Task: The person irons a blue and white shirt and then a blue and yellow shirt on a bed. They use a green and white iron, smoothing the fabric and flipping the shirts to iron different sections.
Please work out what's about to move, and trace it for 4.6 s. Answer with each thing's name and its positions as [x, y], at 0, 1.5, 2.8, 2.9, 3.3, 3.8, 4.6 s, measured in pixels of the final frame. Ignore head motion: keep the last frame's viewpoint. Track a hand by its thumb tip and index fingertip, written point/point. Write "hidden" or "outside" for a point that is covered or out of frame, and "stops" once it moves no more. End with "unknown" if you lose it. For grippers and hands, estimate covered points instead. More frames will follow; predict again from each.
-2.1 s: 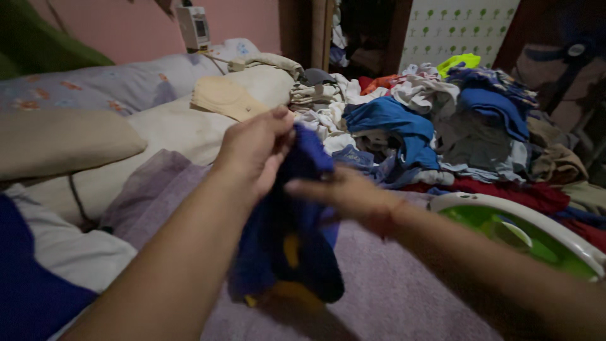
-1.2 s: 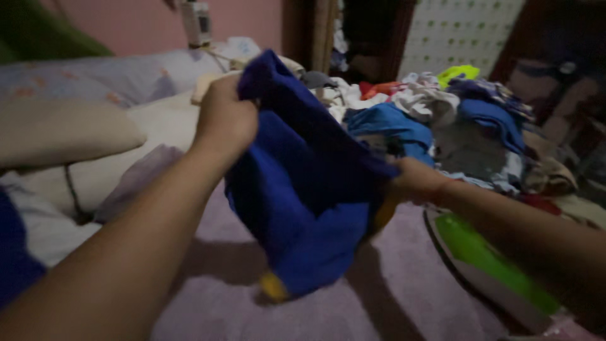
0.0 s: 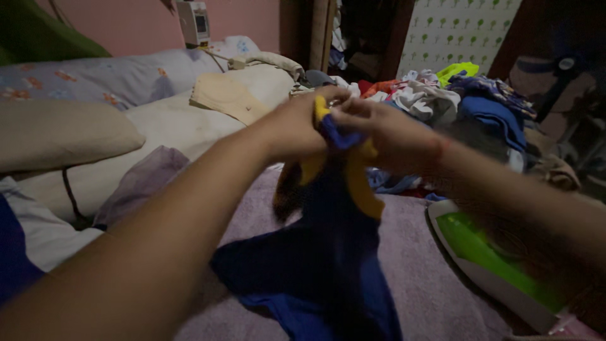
blue sleeveless shirt with yellow trim: [327, 246] [319, 276] [326, 283] [329, 280] [323, 271] [311, 286] [311, 286]
green and white iron: [497, 260] [497, 260] [497, 260] [497, 260] [497, 260] [497, 260] [420, 268]
left hand: [351, 144]/[348, 91] [232, 264]/[185, 236] [288, 211]/[281, 200] [286, 206]/[280, 196] [307, 226]/[301, 198] [262, 241]/[250, 220] [226, 217]/[226, 213]
right hand: [341, 122]/[330, 121] [410, 283]/[439, 261] [404, 215]/[397, 205] [410, 210]/[409, 210] [369, 229]/[372, 207] [480, 220]/[489, 203] [385, 234]/[381, 217]

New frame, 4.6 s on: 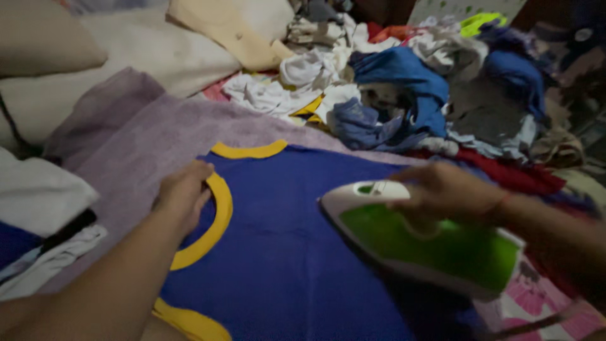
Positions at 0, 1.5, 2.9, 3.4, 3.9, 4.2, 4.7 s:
green and white iron: [426, 239] [272, 188] [281, 192] [369, 233] [316, 200] [327, 204] [367, 226]
left hand: [208, 169]/[207, 164] [198, 180]/[187, 166] [212, 190]/[185, 170] [244, 204]/[230, 180] [246, 203]/[231, 180] stops
right hand: [394, 201]/[388, 181] [244, 152]/[245, 141] [247, 157]/[249, 139] [331, 192]/[326, 174] [285, 160]/[289, 149] [292, 161]/[300, 156] [343, 183]/[344, 178]

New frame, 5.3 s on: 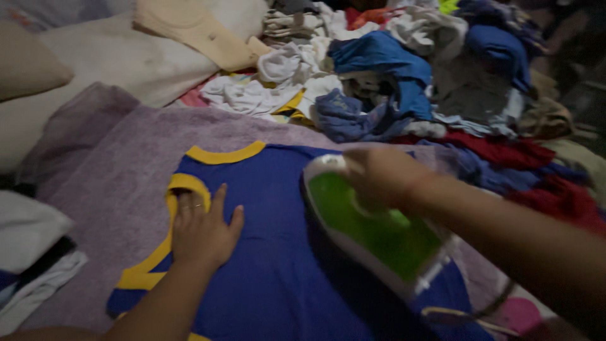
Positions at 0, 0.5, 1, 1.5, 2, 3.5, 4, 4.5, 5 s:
green and white iron: [377, 225] [359, 190] [397, 226] [376, 188] [435, 250] [428, 188] [437, 223] [420, 201] [389, 210]
left hand: [241, 208]/[220, 182] [276, 210]/[265, 180] [300, 207]/[267, 190] [316, 207]/[309, 181] [316, 208]/[309, 180] [317, 207]/[308, 181] [318, 207]/[308, 181] [312, 215]/[299, 187] [225, 230]/[177, 193]
right hand: [343, 175]/[350, 171] [328, 138]/[339, 139] [371, 185]/[374, 172] [352, 140]/[357, 131] [410, 206]/[417, 191] [412, 155]/[419, 145] [415, 185]/[420, 171] [403, 179]/[397, 158] [365, 174]/[374, 166]

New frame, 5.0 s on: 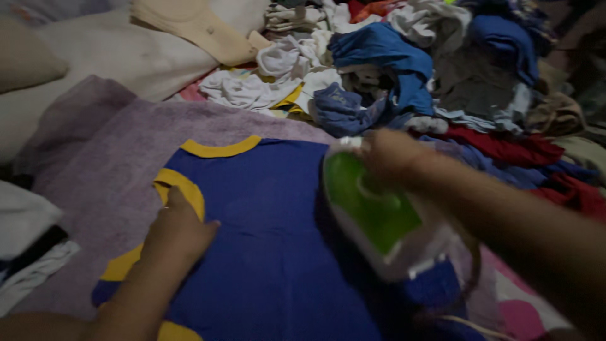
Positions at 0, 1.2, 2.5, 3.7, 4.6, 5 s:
green and white iron: [383, 208] [291, 221] [374, 217] [361, 215] [388, 209] [394, 200]
left hand: [217, 224]/[170, 186] [184, 233]/[199, 203] [193, 212]/[182, 184] [216, 198]/[213, 164] [261, 205]/[247, 176] [307, 204]/[290, 176]
right hand: [360, 171]/[370, 163] [267, 208]/[242, 188] [342, 200]/[319, 175] [327, 190]/[316, 167] [355, 170]/[360, 150] [371, 163]/[371, 146]

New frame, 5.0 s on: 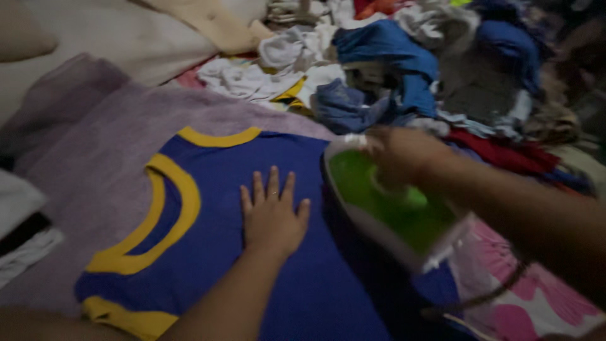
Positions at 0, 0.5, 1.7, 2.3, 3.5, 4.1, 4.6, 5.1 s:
blue sleeveless shirt with yellow trim: [294, 256] [294, 256] [294, 256] [327, 225] [313, 65] [331, 178] [299, 232] [298, 233]
green and white iron: [396, 201] [411, 200] [517, 223] [527, 218] stops
left hand: [305, 202]/[289, 173] [305, 204]/[293, 172] [348, 173]/[342, 146] [365, 89]/[359, 103] outside [159, 9]/outside [231, 174]/[199, 137] [197, 151]/[146, 138]
right hand: [372, 163]/[372, 146] [376, 149]/[386, 148] [483, 177]/[484, 155] [372, 221]/[400, 161] [422, 178]/[409, 175] [467, 148]/[471, 139] [380, 175]/[386, 147] [394, 181]/[407, 152]

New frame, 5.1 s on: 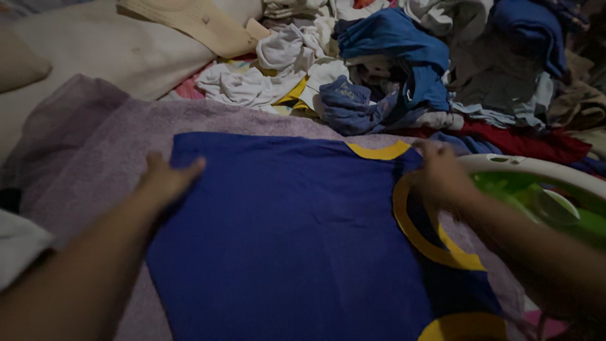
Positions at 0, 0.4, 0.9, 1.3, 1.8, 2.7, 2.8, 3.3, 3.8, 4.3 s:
blue sleeveless shirt with yellow trim: [312, 242] [309, 247] [305, 249] [300, 245] stops
green and white iron: [535, 204] [535, 204] [535, 204] [535, 204] [546, 216] [379, 216] [368, 192] [372, 227] [340, 185] [338, 207]
left hand: [203, 163]/[150, 153] [193, 272]/[182, 203] [188, 284]/[193, 266] [213, 238]/[203, 206] [333, 253]/[319, 214] [227, 234]/[193, 209] [229, 233]/[195, 207] [211, 223]/[183, 207] [227, 214]/[197, 203] [205, 216]/[180, 198]
right hand: [410, 179]/[421, 148] [416, 252]/[430, 212] [449, 263]/[440, 239] [477, 245]/[473, 212] [542, 186]/[560, 196] [354, 165]/[351, 142] [343, 142]/[340, 122] [345, 181]/[332, 154] [307, 139]/[311, 125] [300, 163]/[298, 146]

